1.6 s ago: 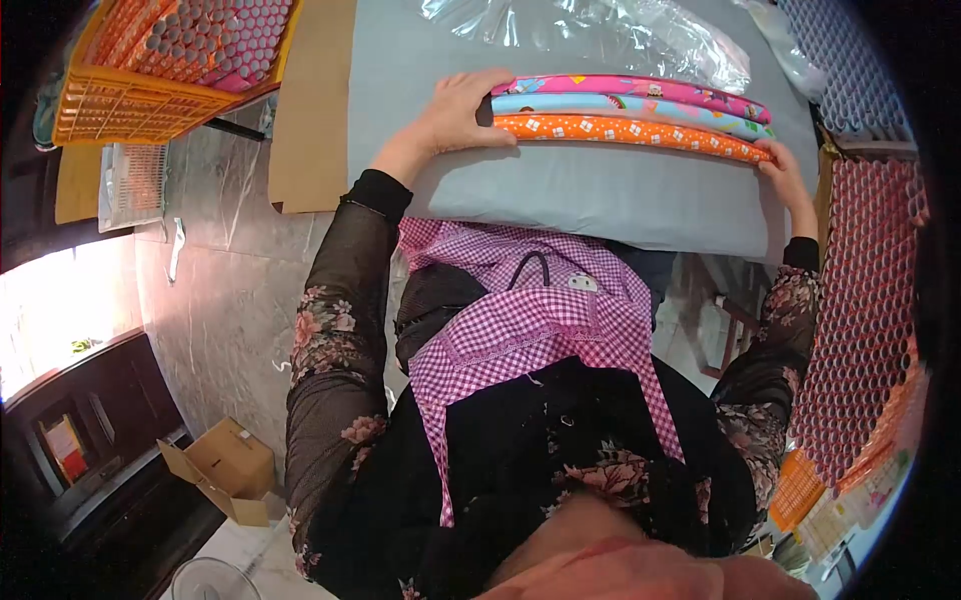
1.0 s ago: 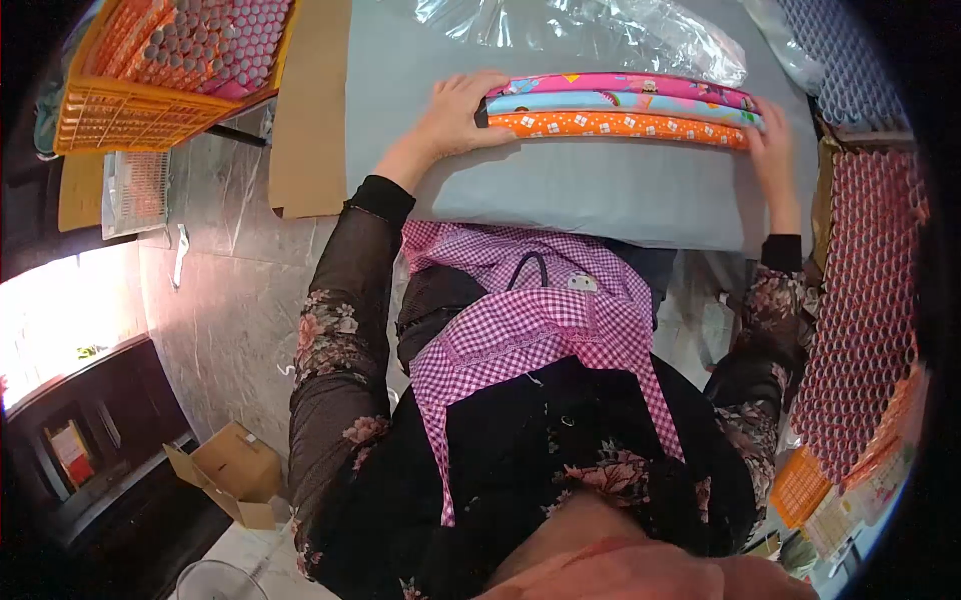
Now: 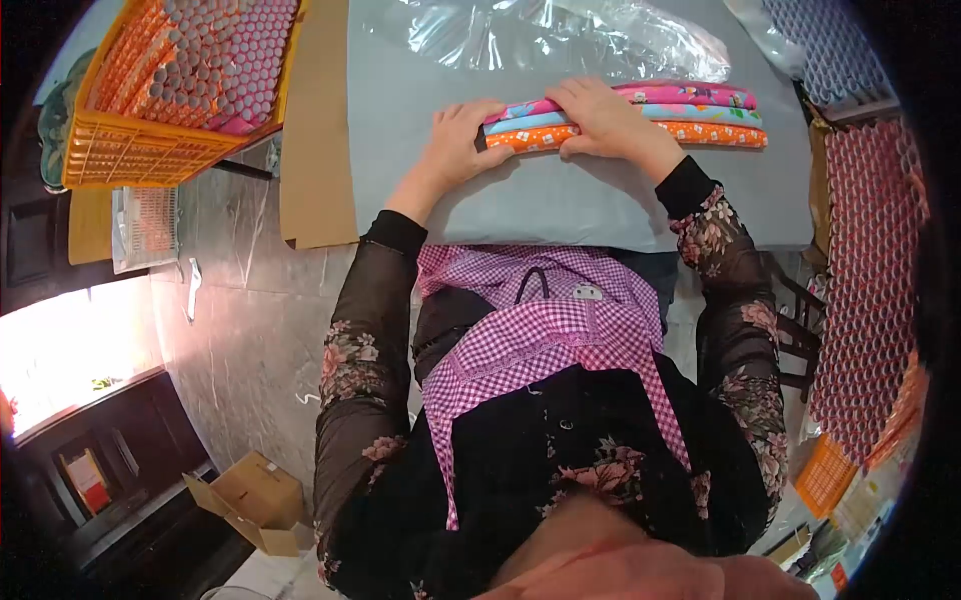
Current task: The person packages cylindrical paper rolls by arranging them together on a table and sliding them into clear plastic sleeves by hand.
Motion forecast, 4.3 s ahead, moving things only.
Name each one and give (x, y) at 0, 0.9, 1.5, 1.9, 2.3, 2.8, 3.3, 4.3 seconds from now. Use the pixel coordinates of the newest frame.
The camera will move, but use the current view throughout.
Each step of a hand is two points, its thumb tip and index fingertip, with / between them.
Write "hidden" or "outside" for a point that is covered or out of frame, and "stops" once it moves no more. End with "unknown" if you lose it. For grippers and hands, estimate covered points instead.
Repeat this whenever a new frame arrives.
bundle of three patterned paper rolls (pink, blue, orange): (631, 115) (654, 119) (653, 120) (641, 109) (635, 106) (635, 107) (640, 110) (630, 100)
clear plastic sleeve: (529, 36) (529, 36) (483, 16) (428, 10) (416, 18) (408, 20) (212, 90) (364, 100)
left hand: (508, 153)/(501, 108) (598, 76)/(595, 52) (574, 36)/(562, 40) (464, 76)/(463, 61) (452, 104)/(458, 70) (429, 105)/(426, 65) (122, 184)/(104, 185) (464, 99)/(465, 92)
right hand: (570, 150)/(550, 96) (566, 141)/(551, 105) (567, 160)/(555, 124) (567, 137)/(551, 102) (561, 128)/(547, 89) (561, 132)/(545, 94) (563, 135)/(547, 99) (557, 119)/(542, 76)

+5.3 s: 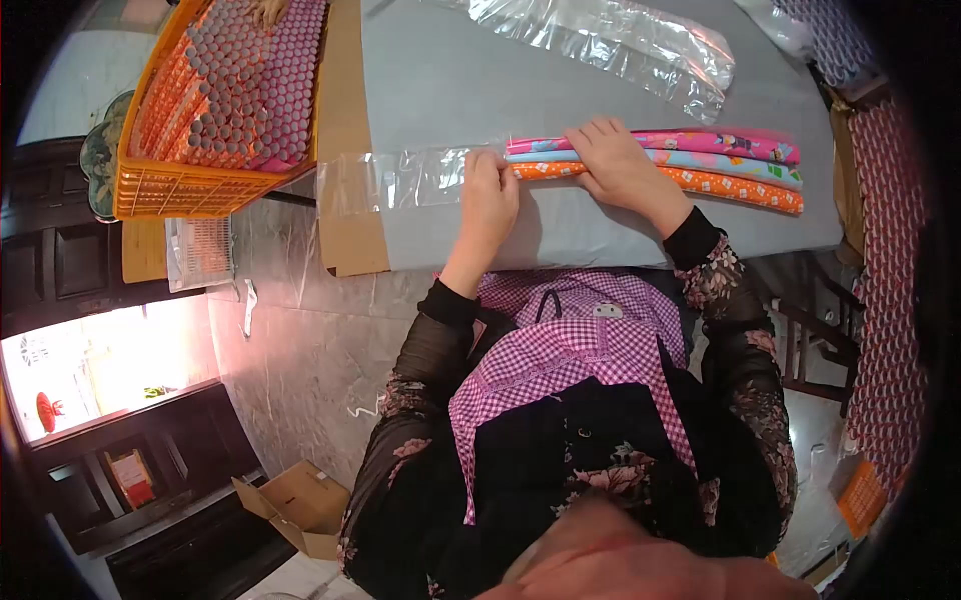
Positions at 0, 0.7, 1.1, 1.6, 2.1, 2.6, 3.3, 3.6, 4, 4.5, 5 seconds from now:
bundle of three patterned paper rolls (pink, blue, orange): (661, 159) (663, 159) (662, 158) (660, 160) (661, 158) (654, 153) (608, 148) (588, 144) (572, 142) (557, 139) (511, 126)
clear plastic sleeve: (408, 178) (423, 173) (421, 169) (434, 184) (436, 175) (428, 172) (453, 142) (453, 135) (447, 133) (472, 121) (468, 118)
left hand: (507, 173)/(503, 162) (537, 158)/(534, 151) (529, 165)/(526, 155) (550, 164)/(544, 145) (566, 172)/(561, 155) (551, 171)/(550, 159) (619, 179)/(618, 170) (611, 176)/(611, 167) (600, 179)/(599, 171) (643, 191)/(643, 181) (644, 191)/(640, 185)
right hand: (584, 170)/(570, 135) (576, 173)/(563, 137) (576, 166)/(563, 127) (573, 166)/(565, 144) (581, 168)/(562, 127) (702, 187)/(694, 122) (639, 186)/(637, 133) (614, 169)/(612, 118) (703, 217)/(700, 147) (688, 221)/(694, 158) (644, 186)/(646, 138)

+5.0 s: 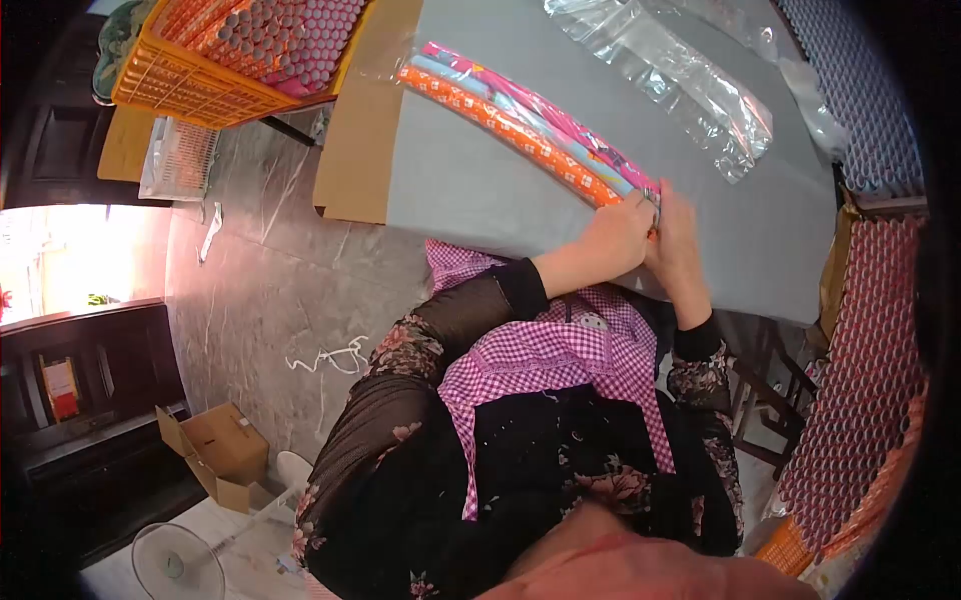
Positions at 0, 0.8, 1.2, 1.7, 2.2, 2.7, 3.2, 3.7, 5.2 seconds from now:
bundle of three patterned paper rolls (pink, blue, orange): (544, 126) (556, 140) (530, 129) (510, 119) (514, 125) (514, 126) (499, 115) (502, 136) (477, 136)
clear plastic sleeve: (508, 105) (521, 114) (520, 119) (519, 127) (527, 137) (528, 137) (526, 131) (511, 139) (498, 145)
left hand: (646, 226)/(645, 219) (631, 228)/(630, 217) (644, 250)/(647, 236) (656, 266)/(654, 260) (632, 208)/(633, 187) (639, 240)/(651, 196) (637, 253)/(642, 209) (603, 250)/(627, 174) (621, 247)/(635, 173)
right hand: (646, 222)/(664, 181) (689, 248)/(677, 220) (683, 229)/(665, 211) (682, 215)/(639, 198) (669, 233)/(660, 212) (673, 232)/(664, 211) (683, 230)/(680, 215) (671, 223)/(667, 202) (649, 215)/(645, 190)

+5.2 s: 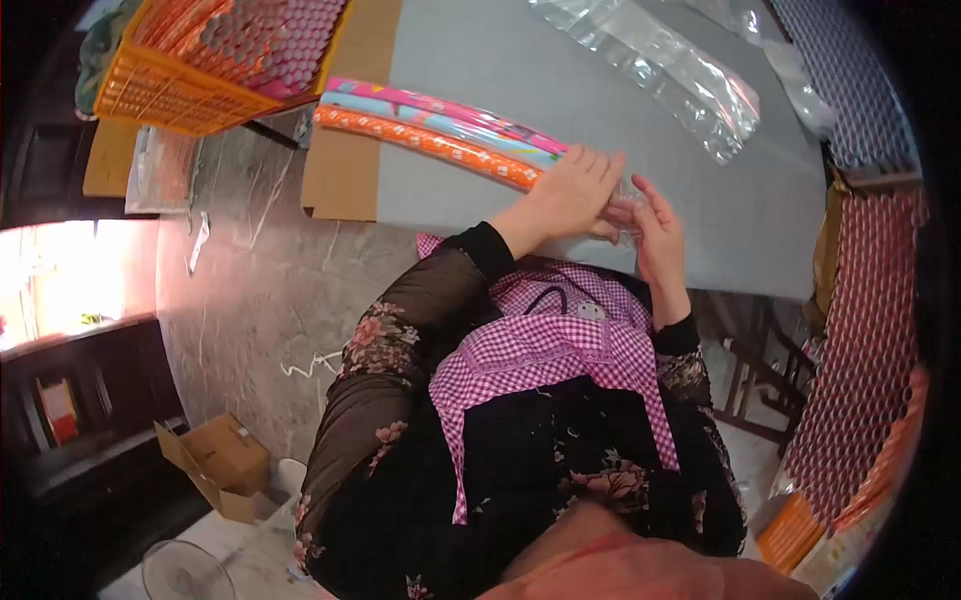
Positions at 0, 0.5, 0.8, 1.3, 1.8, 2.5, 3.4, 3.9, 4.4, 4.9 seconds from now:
bundle of three patterned paper rolls (pink, blue, orange): (458, 130) (464, 130) (466, 133) (465, 132) (468, 129) (546, 147) (502, 153) (462, 145) (482, 149) (500, 155)
clear plastic sleeve: (480, 138) (512, 150) (518, 152) (496, 143) (476, 131) (546, 147) (502, 153) (462, 145) (488, 150) (505, 156)
left hand: (610, 234)/(621, 159) (612, 236)/(620, 154) (618, 232)/(622, 151) (615, 222)/(620, 151) (599, 208)/(597, 139) (403, 144)/(396, 143) (325, 167)/(296, 124) (306, 148)/(272, 109) (331, 136)/(333, 108) (351, 121)/(345, 105)
right hand: (637, 200)/(632, 176) (687, 202)/(679, 185) (694, 222)/(690, 200) (619, 214)/(636, 163) (657, 187)/(657, 190) (730, 204)/(726, 206) (700, 195)/(697, 196) (682, 185)/(677, 193) (684, 183)/(681, 184) (655, 187)/(647, 189)

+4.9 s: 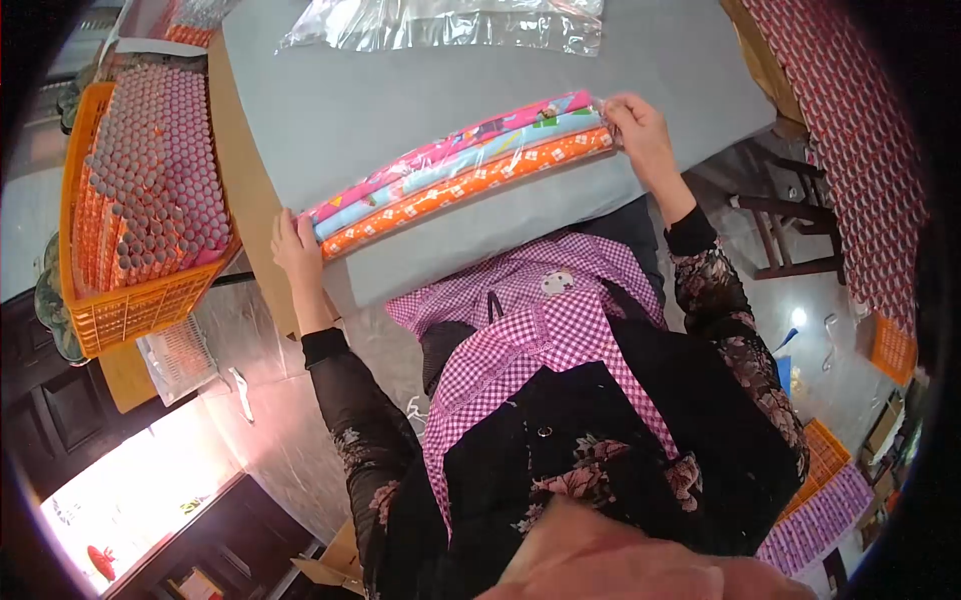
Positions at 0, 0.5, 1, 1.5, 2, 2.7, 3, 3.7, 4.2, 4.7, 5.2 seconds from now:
bundle of three patterned paper rolls (pink, blue, orange): (453, 165) (408, 199) (393, 202) (343, 208) (407, 208) (402, 217) (402, 218) (401, 221) (404, 220) (408, 218) (400, 218)
clear plastic sleeve: (459, 163) (431, 192) (433, 190) (366, 200) (432, 201) (421, 211) (422, 212) (420, 214) (422, 214) (428, 213) (411, 215)
left hand: (304, 219)/(290, 208) (472, 171)/(442, 134) (460, 173)/(429, 133) (413, 183)/(393, 145) (502, 180)/(481, 138) (499, 191)/(480, 150) (499, 191)/(480, 152) (502, 189)/(481, 157) (501, 191)/(482, 159) (497, 191)/(480, 159) (495, 182)/(473, 155)
right hand: (608, 104)/(602, 110) (579, 151)/(569, 139) (633, 136)/(622, 127) (497, 162)/(482, 154) (564, 155)/(556, 151) (552, 164)/(542, 157) (550, 162)/(546, 162) (551, 162)/(548, 159) (554, 161)/(549, 160) (559, 158)/(553, 158) (548, 152)/(546, 161)

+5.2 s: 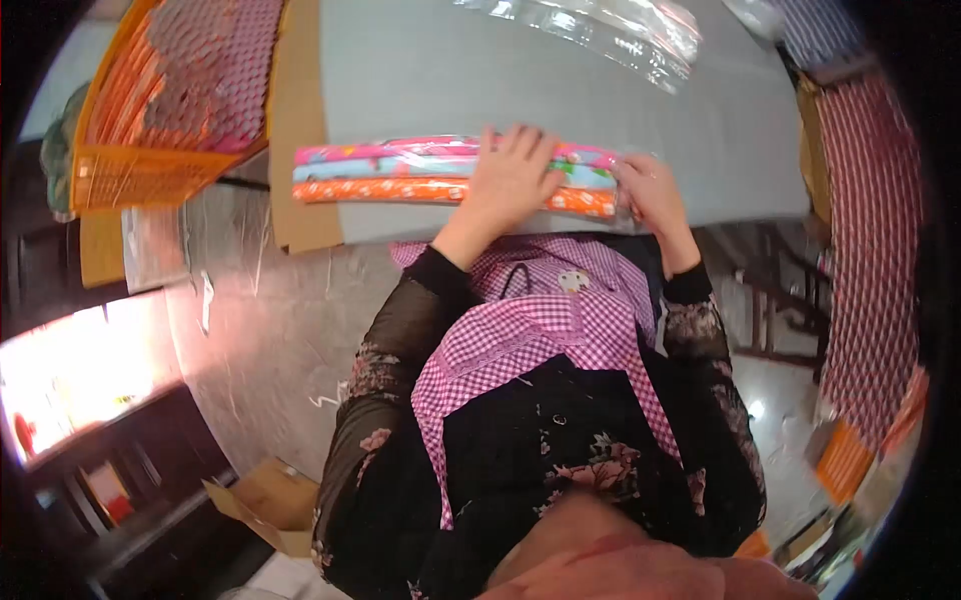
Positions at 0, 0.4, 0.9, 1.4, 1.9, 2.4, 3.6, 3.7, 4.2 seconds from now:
clear plastic sleeve: (466, 169) (453, 163) (449, 163) (446, 164) (457, 167) (472, 173) (453, 180) stops
right hand: (615, 162)/(607, 170) (617, 159)/(617, 171) (614, 162)/(619, 168) (621, 165)/(626, 172) (621, 170)/(613, 170) (624, 178)/(617, 177) (641, 176)/(643, 182) (642, 177)/(647, 185) (630, 172)/(638, 182)

